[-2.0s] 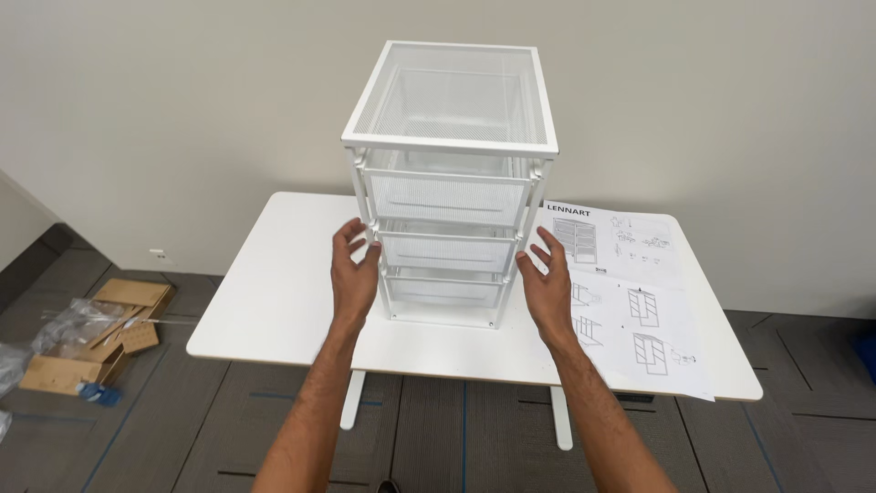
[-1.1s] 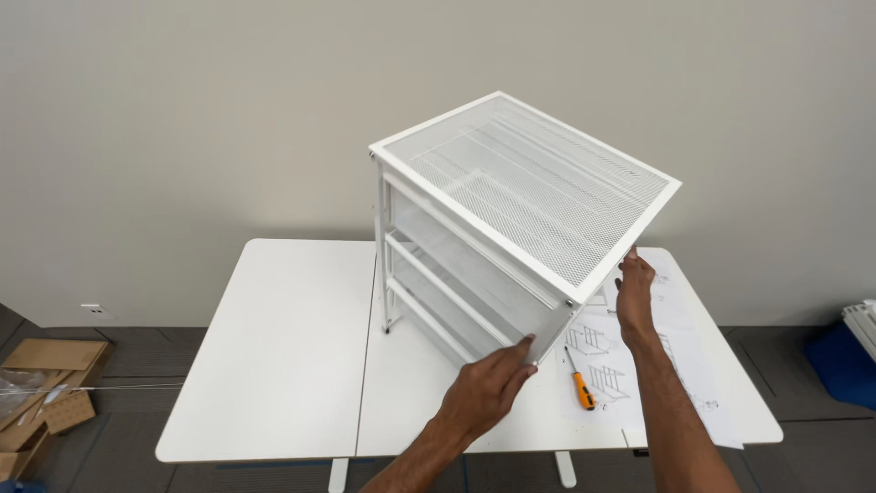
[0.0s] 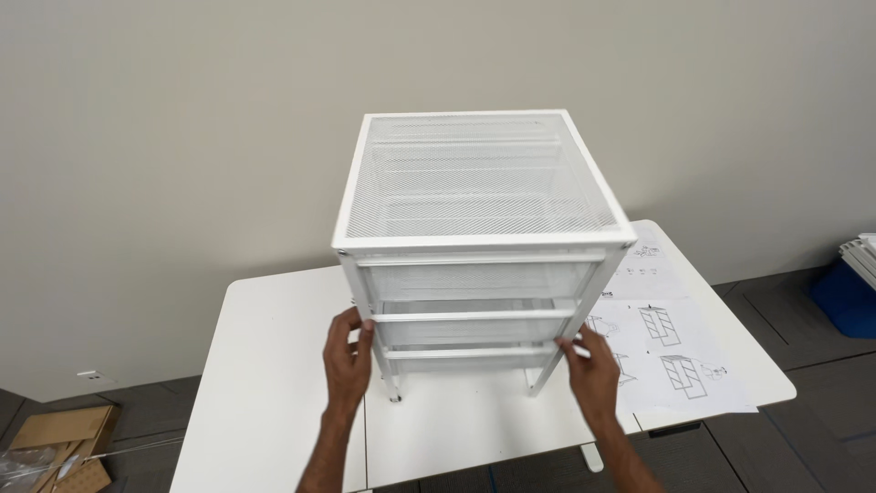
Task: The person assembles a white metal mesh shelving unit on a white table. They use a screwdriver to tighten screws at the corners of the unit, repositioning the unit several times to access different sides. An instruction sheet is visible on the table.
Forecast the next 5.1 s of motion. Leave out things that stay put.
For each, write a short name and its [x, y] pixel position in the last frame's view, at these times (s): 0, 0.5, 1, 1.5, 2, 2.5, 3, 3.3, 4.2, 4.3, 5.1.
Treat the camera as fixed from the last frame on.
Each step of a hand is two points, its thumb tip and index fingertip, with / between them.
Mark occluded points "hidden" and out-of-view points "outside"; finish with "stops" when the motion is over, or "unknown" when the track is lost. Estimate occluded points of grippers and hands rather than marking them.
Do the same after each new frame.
white mesh drawer unit: [476, 249] [478, 248] [465, 241] [465, 241] [465, 241] [465, 241] [462, 237] stops
orange-handled screwdriver: [584, 374] [584, 374] [584, 374] [586, 371] [656, 359] [700, 319] [699, 298] [697, 291] [690, 296] [691, 293] [699, 292]
small metal screw: [624, 246] [624, 246] [624, 246] [624, 246] [624, 246] [624, 246] [626, 227] stops
left hand: [365, 324]/[367, 314] [378, 350]/[373, 336] [416, 444]/[401, 436] [482, 475]/[487, 471] [534, 376]/[538, 374] [564, 259]/[545, 246] [560, 223]/[566, 255] [544, 227]/[558, 248] [552, 223]/[572, 260] [555, 221]/[571, 254] [553, 225]/[567, 252]
right hand: [560, 343]/[572, 322] [570, 333]/[579, 310] [609, 384]/[611, 373] [584, 384]/[586, 382] [654, 369]/[651, 357] [686, 338]/[705, 316] [681, 311]/[698, 288] [676, 302]/[690, 284] [683, 312]/[687, 289] [699, 310]/[689, 293] [708, 307]/[699, 297]

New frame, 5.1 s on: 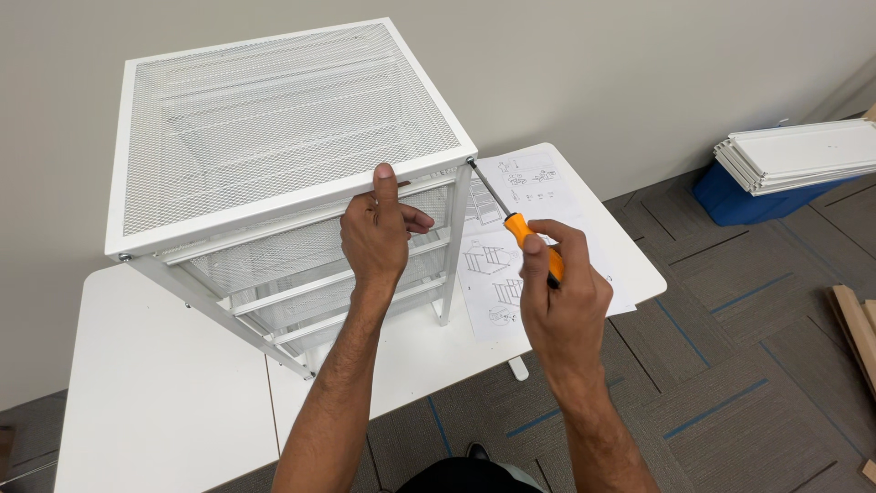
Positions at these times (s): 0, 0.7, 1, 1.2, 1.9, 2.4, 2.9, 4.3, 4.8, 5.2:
right hand: [531, 241]/[532, 229] [522, 238]/[519, 218] [520, 244]/[527, 210] [519, 252]/[510, 225] [534, 238]/[535, 222] [530, 240]/[537, 210] [519, 247]/[532, 214] [525, 247]/[541, 209] [518, 243]/[527, 216] [519, 245]/[533, 213]

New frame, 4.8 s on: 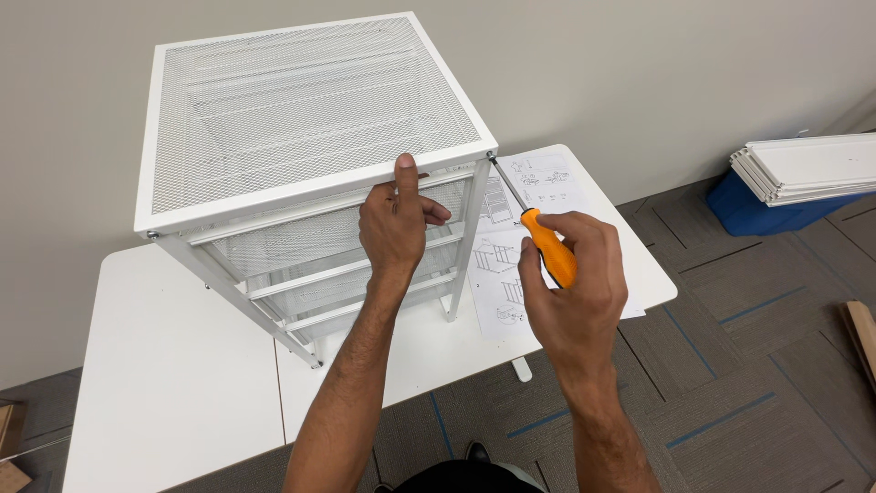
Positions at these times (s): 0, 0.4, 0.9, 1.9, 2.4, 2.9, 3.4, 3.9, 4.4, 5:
white mesh drawer unit: [322, 183] [322, 184] [324, 183] [320, 183] [311, 208] [311, 208] [311, 208] [311, 208] [311, 208] [372, 179]
orange-handled screwdriver: [535, 223] [537, 224] [539, 222] [557, 239] [557, 292] [536, 313] [553, 314] [517, 339] [338, 358] [179, 332]
small metal screw: [491, 157] [491, 158] [492, 158] [501, 178] [513, 263] [499, 304] hidden hidden hidden hidden
left hand: [403, 161]/[430, 183] [403, 159]/[429, 181] [404, 156]/[432, 181] [399, 161]/[429, 183] [469, 290]/[463, 277] [498, 310]/[498, 301] [496, 309]/[495, 297] [397, 382]/[398, 382] [198, 314]/[185, 294] [197, 265]/[192, 245]
right hand: [535, 240]/[546, 213] [536, 242]/[552, 210] [546, 232]/[564, 205] [563, 258]/[579, 230] [557, 303]/[561, 291] [539, 318]/[539, 314] [566, 313]/[558, 319] [524, 348]/[521, 341] [337, 376]/[345, 357] [181, 352]/[191, 328]

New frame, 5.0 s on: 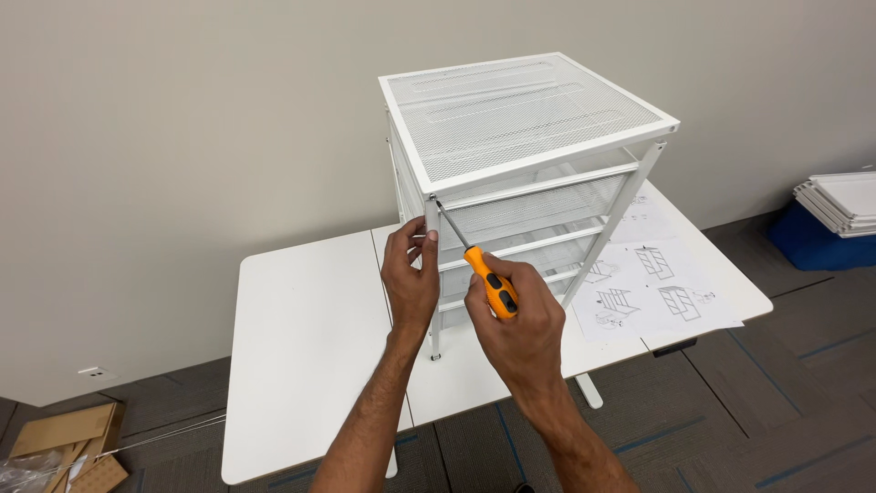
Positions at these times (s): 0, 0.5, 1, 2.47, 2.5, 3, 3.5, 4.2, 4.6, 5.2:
orange-handled screwdriver: [478, 263] [470, 256] [462, 249] [466, 257] [467, 256] [457, 252] [460, 251] [457, 247] [456, 247] [471, 246]
right hand: [476, 279]/[489, 259] [467, 270]/[481, 249] [459, 263]/[462, 249] [458, 268]/[477, 234] [456, 267]/[476, 236] [455, 267]/[465, 241] [464, 264]/[467, 229] [460, 265]/[464, 236] [443, 272]/[464, 226] [467, 259]/[470, 241]

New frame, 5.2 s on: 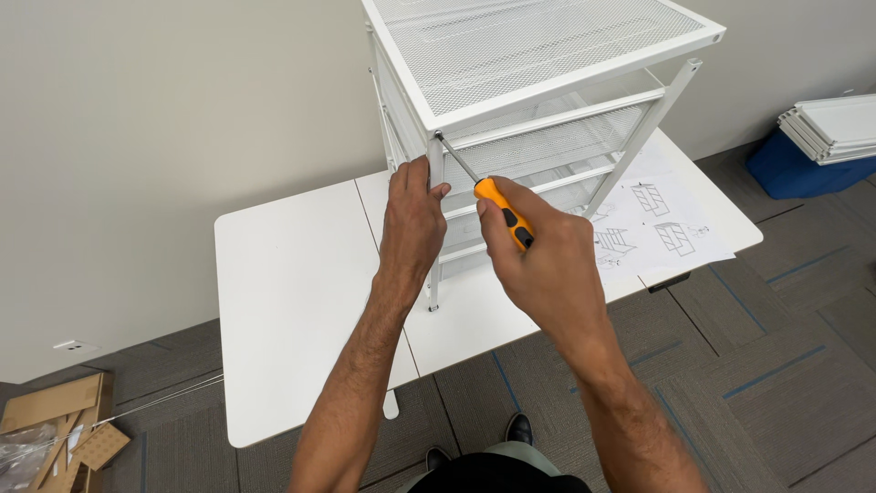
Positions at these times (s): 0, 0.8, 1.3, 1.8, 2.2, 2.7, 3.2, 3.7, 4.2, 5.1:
orange-handled screwdriver: [489, 193] [489, 194] [474, 195] [482, 195] [482, 196] [481, 191] [487, 193] [478, 192] [490, 188] [464, 190]
right hand: [486, 208]/[485, 186] [490, 214]/[500, 177] [484, 214]/[484, 179] [483, 210]/[497, 158] [474, 214]/[485, 188] [491, 206]/[482, 193] [483, 202]/[477, 190] [503, 211]/[464, 186] [491, 213]/[503, 161] [466, 229]/[465, 168]

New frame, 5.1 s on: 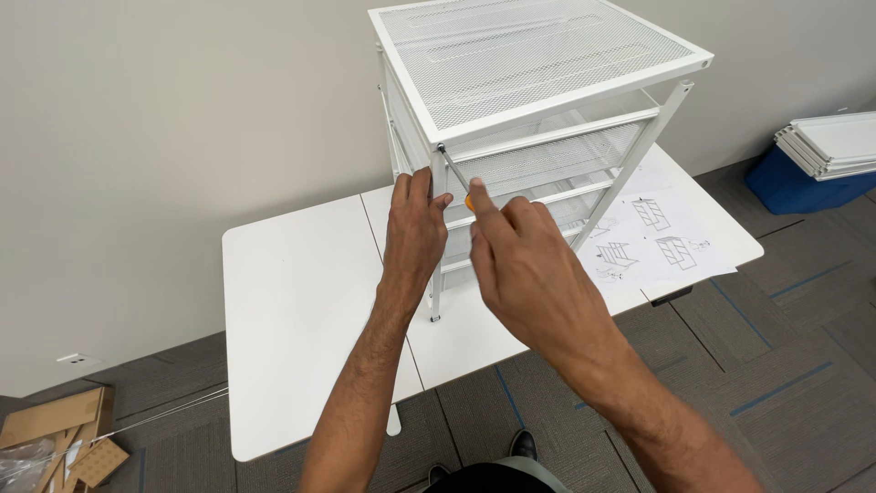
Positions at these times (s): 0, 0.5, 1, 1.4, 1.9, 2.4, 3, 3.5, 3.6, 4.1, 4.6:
orange-handled screwdriver: [471, 201] [479, 199] [487, 204] [492, 200] [479, 188] [468, 205] [476, 204] [490, 199] [484, 201] [470, 212] [477, 207]
left hand: [439, 197]/[436, 181] [446, 195]/[434, 176] [446, 195]/[433, 174] [445, 195]/[433, 175] [446, 194]/[434, 176] [447, 195]/[433, 174] [445, 195]/[433, 176] [444, 194]/[432, 176] [444, 195]/[432, 175] [444, 193]/[430, 172] [436, 190]/[418, 175]
right hand: [473, 237]/[472, 180] [480, 211]/[481, 187] [498, 223]/[474, 193] [493, 226]/[509, 175] [501, 216]/[480, 189] [480, 229]/[468, 190] [469, 226]/[477, 195] [523, 221]/[487, 203] [476, 238]/[471, 201] [462, 236]/[470, 200] [471, 222]/[477, 193]

